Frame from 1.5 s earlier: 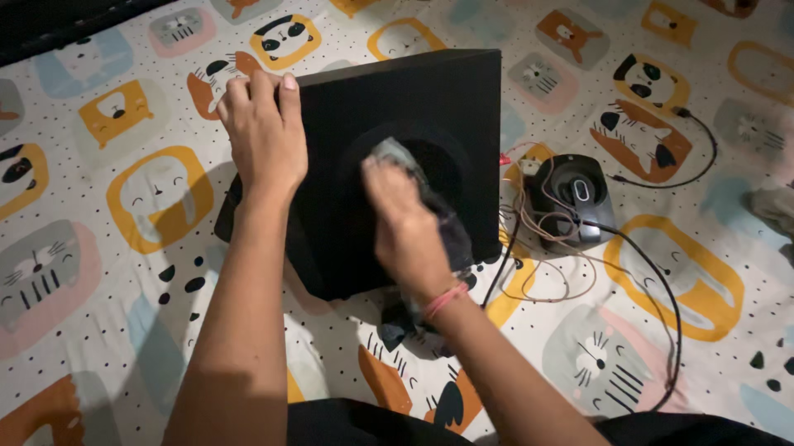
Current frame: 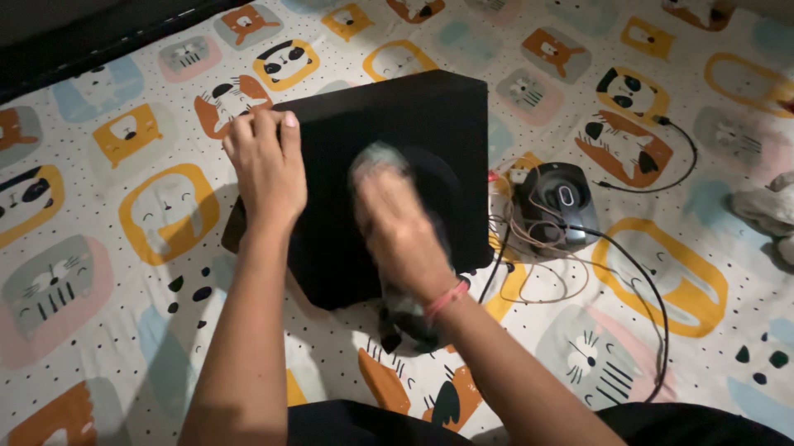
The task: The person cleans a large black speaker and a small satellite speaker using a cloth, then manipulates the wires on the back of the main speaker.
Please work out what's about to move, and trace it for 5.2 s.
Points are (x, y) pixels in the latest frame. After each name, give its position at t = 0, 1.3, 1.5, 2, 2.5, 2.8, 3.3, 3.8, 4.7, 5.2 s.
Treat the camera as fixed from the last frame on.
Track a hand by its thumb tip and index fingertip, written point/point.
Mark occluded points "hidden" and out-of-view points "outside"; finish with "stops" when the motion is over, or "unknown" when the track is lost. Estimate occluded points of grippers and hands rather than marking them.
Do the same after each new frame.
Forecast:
large black speaker: (372, 188) (365, 199) (366, 202) (382, 205) (376, 208) (363, 216) (351, 244) (362, 248) (447, 286) (447, 286)
plaid cloth: (403, 242) (420, 263) (422, 275) (417, 310) (372, 256) (417, 239) (463, 257) (534, 220) (368, 176) (341, 103)
left hand: (292, 119)/(284, 122) (293, 125)/(286, 131) (295, 127)/(288, 135) (296, 130)/(287, 135) (295, 140)/(286, 141) (296, 155)/(290, 153) (309, 211)/(306, 193) (294, 223)/(287, 213) (261, 68)/(303, 69) outside
right hand: (386, 221)/(363, 178) (419, 211)/(403, 165) (435, 225)/(442, 175) (375, 309)/(404, 251) (385, 222)/(387, 163) (448, 175)/(456, 99) (491, 162)/(496, 121) (597, 127)/(603, 77) (476, 69)/(506, 46) (349, 95)/(339, 104)

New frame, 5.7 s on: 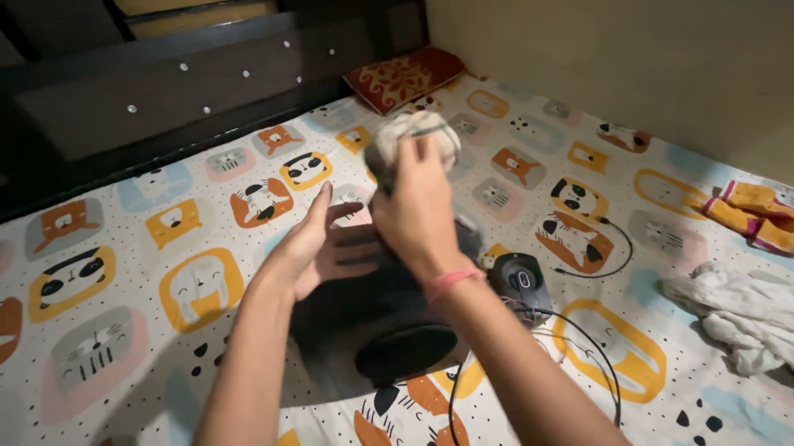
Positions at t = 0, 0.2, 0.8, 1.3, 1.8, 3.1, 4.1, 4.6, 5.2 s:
large black speaker: (378, 316) (378, 316) (390, 288) (391, 290) (392, 301) (399, 312) (382, 305) (370, 307) (356, 313)
plaid cloth: (416, 167) (374, 249) (328, 283) (343, 300) (373, 282) (509, 290) (318, 306) (342, 283) (442, 266)
left hand: (329, 191)/(361, 212) (351, 222)/(343, 251) (260, 263)/(280, 253) (272, 257)/(275, 260) (332, 261)/(337, 251) (483, 247)/(487, 244) (235, 272)/(273, 251) (233, 263)/(275, 253) (238, 265)/(282, 249)
right hand: (384, 182)/(392, 149) (355, 286)/(363, 253) (277, 302)/(282, 256) (289, 304)/(290, 261) (340, 285)/(340, 252) (474, 274)/(481, 250) (280, 305)/(289, 271) (327, 293)/(328, 250) (430, 260)/(424, 226)

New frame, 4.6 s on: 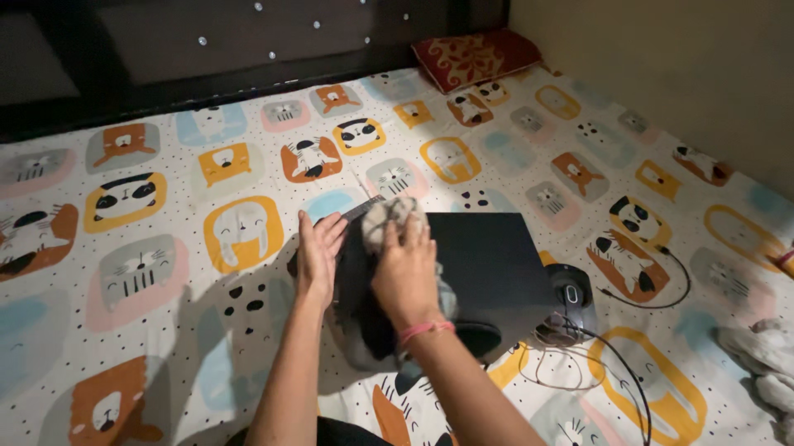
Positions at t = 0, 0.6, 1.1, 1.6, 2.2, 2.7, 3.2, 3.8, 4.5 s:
large black speaker: (444, 282) (428, 283) (449, 278) (451, 282) (439, 291) (435, 294) (438, 292) (444, 285) (461, 289)
plaid cloth: (403, 254) (505, 256) (381, 262) (396, 268) (433, 261) (489, 257) (521, 263) (372, 264) (427, 266)
left hand: (302, 215)/(337, 213) (308, 217)/(345, 210) (293, 234)/(333, 214) (314, 225)/(337, 220) (326, 214)/(343, 216) (373, 217)/(360, 213) (355, 211)/(355, 221) (314, 220)/(334, 217) (389, 227)/(366, 215)
right hand: (388, 260)/(394, 220) (494, 248)/(493, 213) (357, 271)/(363, 237) (363, 235)/(373, 205) (419, 235)/(423, 202) (484, 234)/(485, 207) (525, 239)/(529, 214) (352, 264)/(358, 229) (428, 255)/(421, 218)

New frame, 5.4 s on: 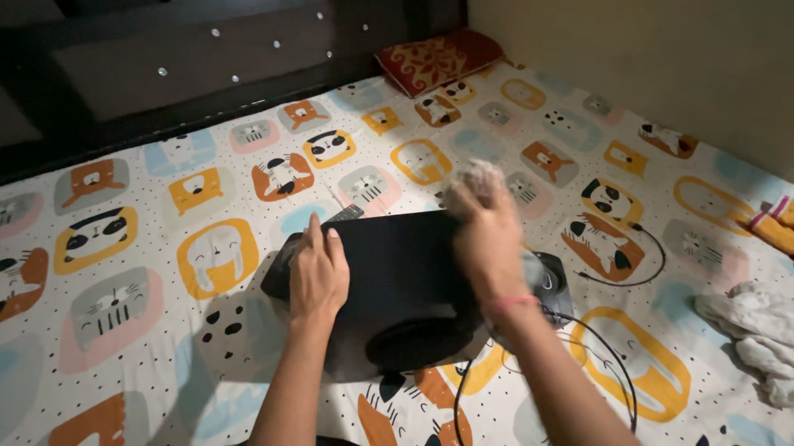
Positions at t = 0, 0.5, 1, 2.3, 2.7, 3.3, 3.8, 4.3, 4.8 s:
large black speaker: (403, 291) (431, 286) (411, 289) (420, 279) (421, 279) (408, 285) (406, 288) (423, 278) (429, 283)
plaid cloth: (490, 229) (370, 274) (438, 260) (381, 253) (390, 268) (489, 249) (500, 207) (341, 269) (361, 294)
left hand: (331, 230)/(313, 214) (315, 226)/(318, 211) (345, 233)/(332, 220) (310, 218)/(322, 206) (304, 220)/(313, 209) (328, 225)/(321, 217) (320, 224)/(319, 221) (274, 232)/(304, 218) (322, 237)/(315, 223)
right hand: (470, 225)/(451, 188) (334, 259)/(331, 229) (433, 241)/(422, 212) (348, 272)/(346, 221) (340, 257)/(338, 220) (464, 231)/(464, 195) (482, 170)/(490, 165) (312, 251)/(336, 220) (358, 246)/(369, 218)

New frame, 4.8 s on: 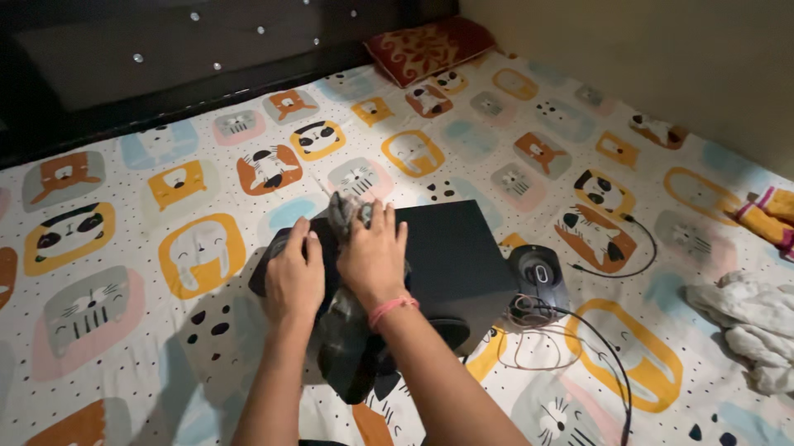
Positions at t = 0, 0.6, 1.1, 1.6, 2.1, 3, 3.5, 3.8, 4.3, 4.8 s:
large black speaker: (419, 279) (393, 286) (397, 280) (400, 279) (400, 280) (404, 279) (398, 277) (417, 267) (412, 249) (389, 258)
plaid cloth: (351, 291) (455, 284) (472, 291) (493, 297) (494, 302) (493, 318) (489, 323) (520, 309) (503, 258) (444, 254)
left hand: (311, 234)/(303, 220) (314, 240)/(304, 222) (313, 241)/(301, 220) (325, 235)/(274, 233) (317, 234)/(284, 260) (308, 235)/(298, 264) (284, 247)/(291, 266) (295, 240)/(322, 248) (317, 256)/(336, 261) (329, 254)/(292, 277)
right hand: (347, 243)/(358, 214) (470, 226)/(479, 199) (498, 230)/(504, 224) (511, 250)/(504, 249) (513, 252)/(498, 251) (514, 260)/(495, 262) (513, 256)/(496, 265) (534, 241)/(518, 250) (498, 195)/(506, 185) (427, 205)/(442, 180)

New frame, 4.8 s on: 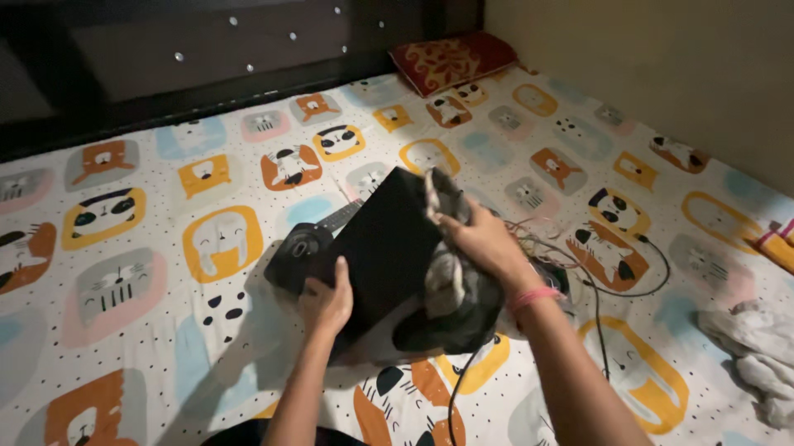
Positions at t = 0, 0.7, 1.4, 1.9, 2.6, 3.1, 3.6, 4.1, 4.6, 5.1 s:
large black speaker: (399, 266) (415, 273) (413, 249) (456, 270) (435, 285) (413, 283) (398, 276) (408, 267) (413, 261) (422, 269)
plaid cloth: (453, 266) (361, 288) (356, 297) (448, 304) (432, 296) (400, 294) (410, 292) (403, 318) (370, 306) (367, 313)
left hand: (342, 258)/(304, 277) (290, 292)/(300, 282) (317, 277)/(332, 266) (387, 246)/(387, 256) (373, 244)/(375, 252) (305, 237)/(346, 241) (290, 239)/(337, 242) (289, 236)/(335, 241) (273, 244)/(330, 239) (273, 248)/(334, 247)
right hand: (440, 217)/(457, 194) (347, 256)/(371, 225) (352, 293)/(349, 243) (434, 278)/(434, 240) (432, 243)/(445, 209) (394, 243)/(389, 208) (415, 246)/(416, 208) (409, 291)/(392, 248) (364, 296)/(341, 268) (364, 308)/(335, 287)

